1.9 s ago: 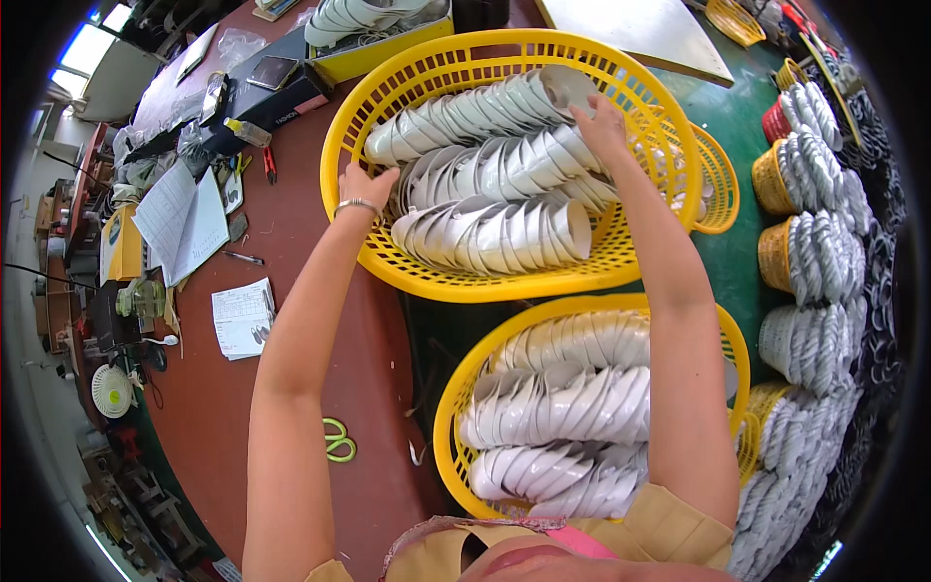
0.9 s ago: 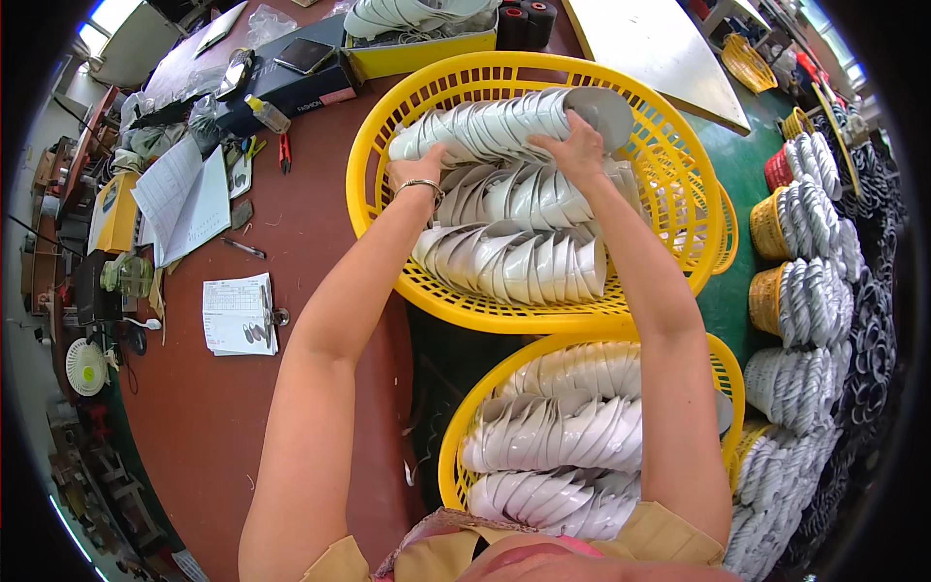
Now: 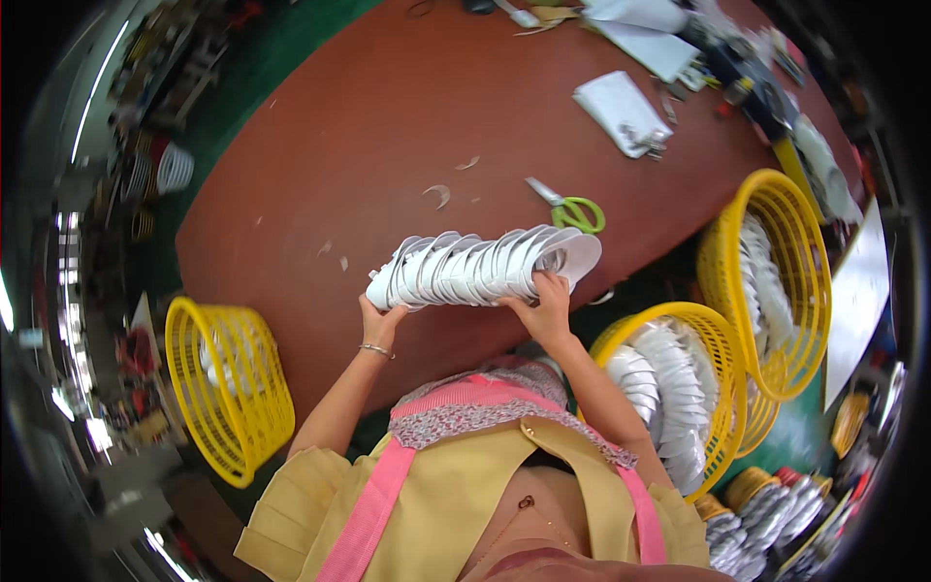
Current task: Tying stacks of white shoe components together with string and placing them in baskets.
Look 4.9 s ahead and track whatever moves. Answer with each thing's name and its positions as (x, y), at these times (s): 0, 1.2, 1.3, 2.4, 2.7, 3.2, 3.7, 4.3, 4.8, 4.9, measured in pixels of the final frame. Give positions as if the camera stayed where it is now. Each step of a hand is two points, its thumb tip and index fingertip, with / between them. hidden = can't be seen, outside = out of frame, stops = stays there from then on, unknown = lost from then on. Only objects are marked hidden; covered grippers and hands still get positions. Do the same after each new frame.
stack of white shoe components: (509, 266) (447, 267) (448, 268) (455, 258) (453, 260) (462, 254) (460, 256) (450, 261) (501, 228) (500, 229)
stack of white shoe components: (419, 274) (389, 296) (388, 297) (391, 284) (380, 293) (380, 292) (378, 294) (366, 299) (396, 284) (394, 284)
left hand: (404, 305)/(382, 285) (361, 316)/(356, 291) (362, 316)/(363, 292) (391, 293)/(386, 276) (401, 293)/(394, 266) (400, 296)/(410, 273) (398, 296)/(407, 274) (395, 288)/(392, 263) (386, 285)/(389, 257) (384, 286)/(387, 258)
right hand: (506, 302)/(529, 284) (468, 283)/(479, 252) (468, 285)/(480, 254) (458, 291)/(472, 264) (457, 292)/(470, 265) (454, 293)/(468, 264) (448, 300)/(465, 265) (422, 299)/(437, 269) (467, 261)/(492, 233) (467, 260)/(488, 232)

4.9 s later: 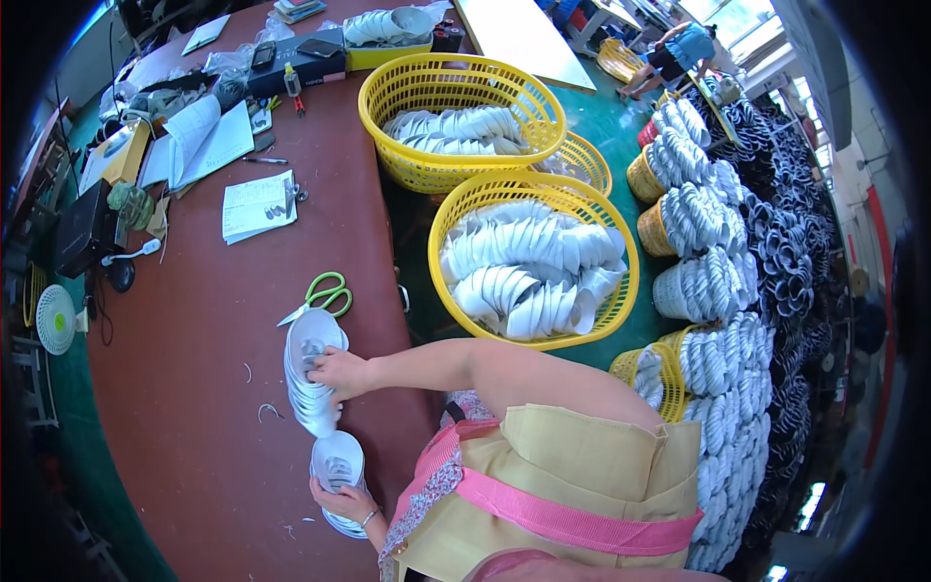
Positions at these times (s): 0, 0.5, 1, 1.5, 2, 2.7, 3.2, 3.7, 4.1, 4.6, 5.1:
green-handled scissors: (320, 298) (320, 298) (320, 298) (320, 298) (320, 298) (320, 298) (326, 284) (324, 267) stops
left hand: (339, 493)/(313, 481) (329, 431)/(306, 431) (328, 416)/(305, 391) (328, 405)/(310, 395) (316, 397)/(293, 386) (328, 417)/(305, 428) (366, 443)/(336, 442) (374, 463)/(358, 449) (356, 472)/(342, 452) (382, 445)/(363, 431) (444, 335)/(439, 314)
right hand: (333, 411)/(313, 383) (347, 394)/(324, 362) (349, 396)/(328, 365) (338, 388)/(334, 370) (332, 372)/(328, 373) (331, 365)/(334, 352) (350, 273)/(341, 261) (346, 270)/(349, 256) (419, 290)/(419, 278) (584, 284)/(592, 280) (591, 243)/(611, 235)

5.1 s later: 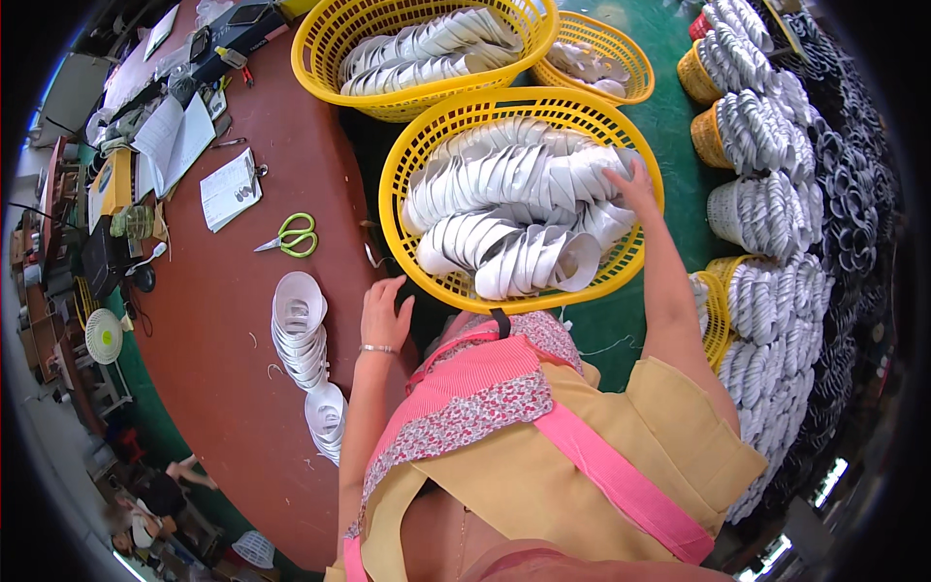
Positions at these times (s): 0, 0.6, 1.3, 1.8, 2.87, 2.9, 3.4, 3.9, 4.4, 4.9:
short stack of white shoe components: (535, 263) (535, 263) (529, 260) (507, 270) (331, 425) (330, 430) (338, 453) (386, 419) (381, 428) (374, 433)
small stack of white shoe components: (599, 173) (619, 181) stops
left hand: (406, 301)/(399, 279) (455, 254)/(448, 227) (484, 295)/(474, 282) (477, 291)/(472, 289) (360, 448)/(342, 428) (360, 453)/(339, 434) (383, 463)/(351, 453) (390, 445)/(388, 428) (399, 446)/(390, 450) (392, 445)/(375, 444)
right hand: (605, 171)/(634, 160) (582, 210)/(610, 173) (524, 283)/(529, 259) (509, 300)/(504, 275) (366, 442)/(351, 430) (366, 446)/(350, 434) (365, 464)/(356, 455) (386, 428)/(397, 416) (381, 437)/(393, 424) (382, 422)/(389, 416)

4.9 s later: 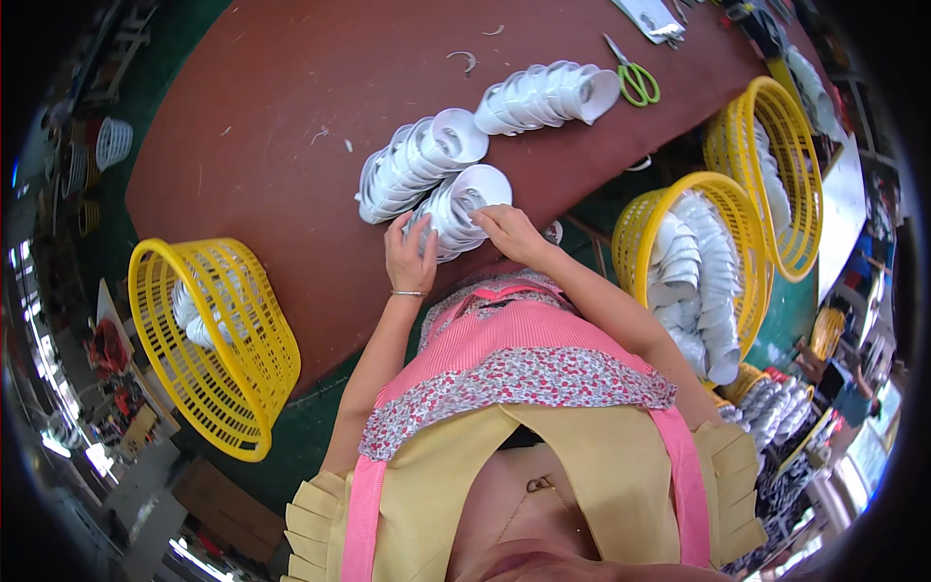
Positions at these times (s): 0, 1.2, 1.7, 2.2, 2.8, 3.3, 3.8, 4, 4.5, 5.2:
short stack of white shoe components: (458, 211) (428, 206) (428, 210) (451, 218) (433, 236) (433, 229) (435, 225) (428, 226) (434, 226) (441, 211)
small stack of white shoe components: (679, 269) (664, 265) (683, 293) (509, 187) (472, 205) (475, 206) (474, 206) (471, 207) (472, 203) (457, 202)
left hand: (433, 237)/(428, 215) (411, 220)/(397, 206) (410, 225)/(394, 211) (440, 229)/(417, 211) (396, 247)/(391, 252) (441, 225)/(437, 219) (439, 221)/(435, 219) (448, 242)/(443, 240) (501, 280)/(493, 272) (685, 203)/(689, 223)
right hand: (479, 218)/(479, 222) (685, 264)/(672, 256) (691, 274)/(688, 274) (470, 207)/(485, 206) (440, 219)/(448, 228) (451, 202)/(452, 221) (447, 211)/(439, 210) (442, 208)/(440, 211) (460, 194)/(459, 210) (656, 214)/(651, 212)

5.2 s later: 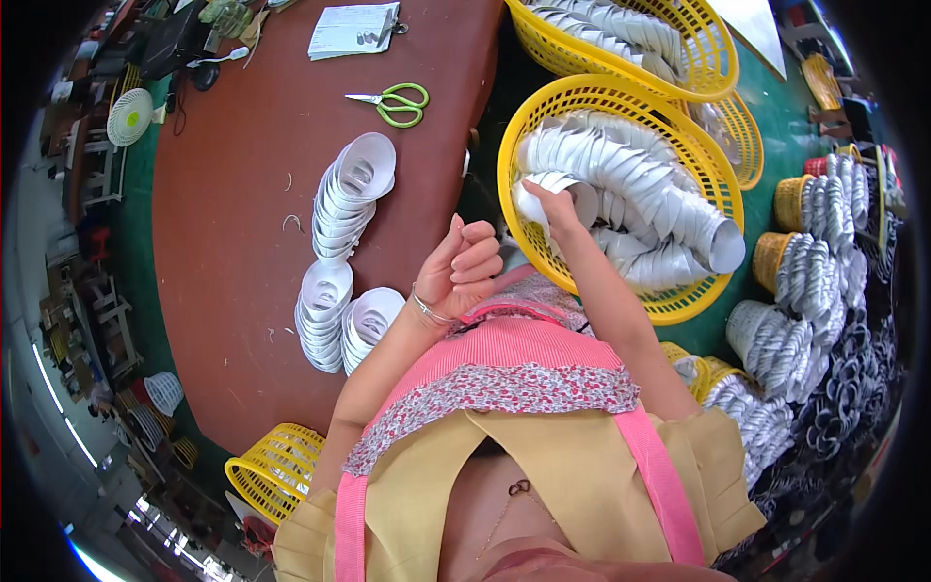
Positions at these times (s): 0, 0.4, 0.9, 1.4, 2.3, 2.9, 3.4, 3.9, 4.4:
small stack of white shoe components: (556, 199) (552, 200) (555, 201) (537, 216) (446, 214) (402, 226) (390, 230) (388, 231) (394, 222)
small stack of white shoe components: (708, 236) (708, 236) (708, 236) (708, 236) (708, 236) (708, 236) (709, 232) (697, 237) (736, 264)
left hand: (457, 216)/(465, 239) (469, 212)/(482, 230) (459, 219)/(475, 237) (501, 238)/(491, 228) (410, 255)/(403, 235) (393, 273)/(386, 264) (372, 249)/(361, 239) (394, 241)/(372, 231) (401, 253)/(382, 239)
right hand: (524, 182)/(528, 177) (520, 184)/(527, 179) (524, 182)/(529, 181) (527, 217)/(521, 208) (441, 232)/(438, 227) (383, 260)/(392, 241) (691, 221)/(715, 228) (687, 210)/(693, 227) (716, 224)/(718, 247)

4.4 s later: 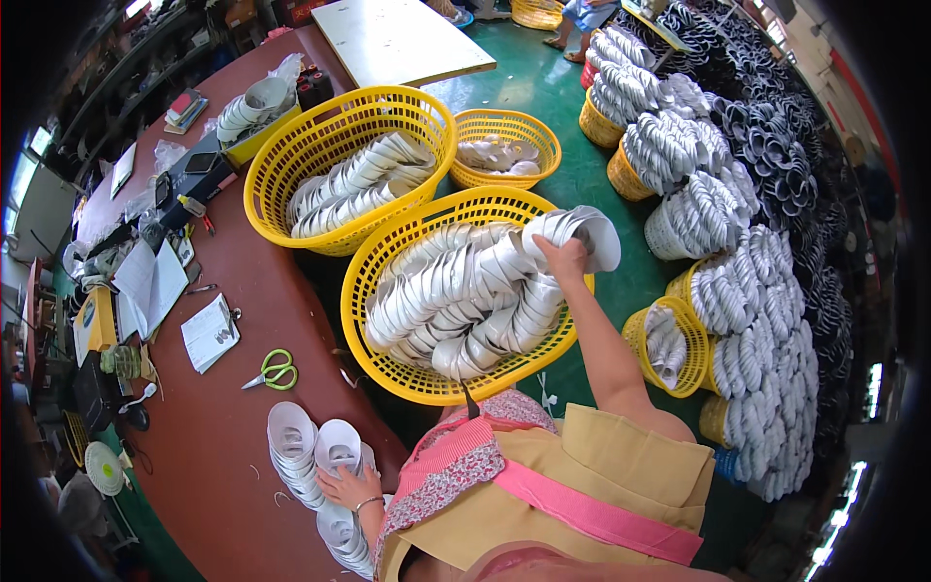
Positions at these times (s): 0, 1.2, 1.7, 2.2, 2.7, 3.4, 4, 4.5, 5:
small stack of white shoe components: (343, 454) (337, 475) (358, 474) (354, 476) (342, 472) (344, 466) (346, 451) (345, 459) (347, 462)
small stack of white shoe components: (573, 240) (358, 422) (334, 430) (333, 431) (327, 430) (326, 424) stops
left hand: (365, 470)/(345, 471) (381, 467)/(360, 452) (364, 479)/(360, 484) (369, 482)/(350, 489) (355, 475)/(334, 474) (348, 462)/(324, 442) (347, 464)/(326, 442) (338, 472)/(318, 447) (328, 460)/(314, 446)
right hand: (527, 241)/(550, 247) (369, 461)/(360, 440) (351, 465)/(352, 438) (334, 458)/(342, 435) (323, 438)/(337, 434) (335, 432)/(341, 428) (336, 434)/(330, 424) (476, 280)/(484, 261) (387, 375)/(382, 369)

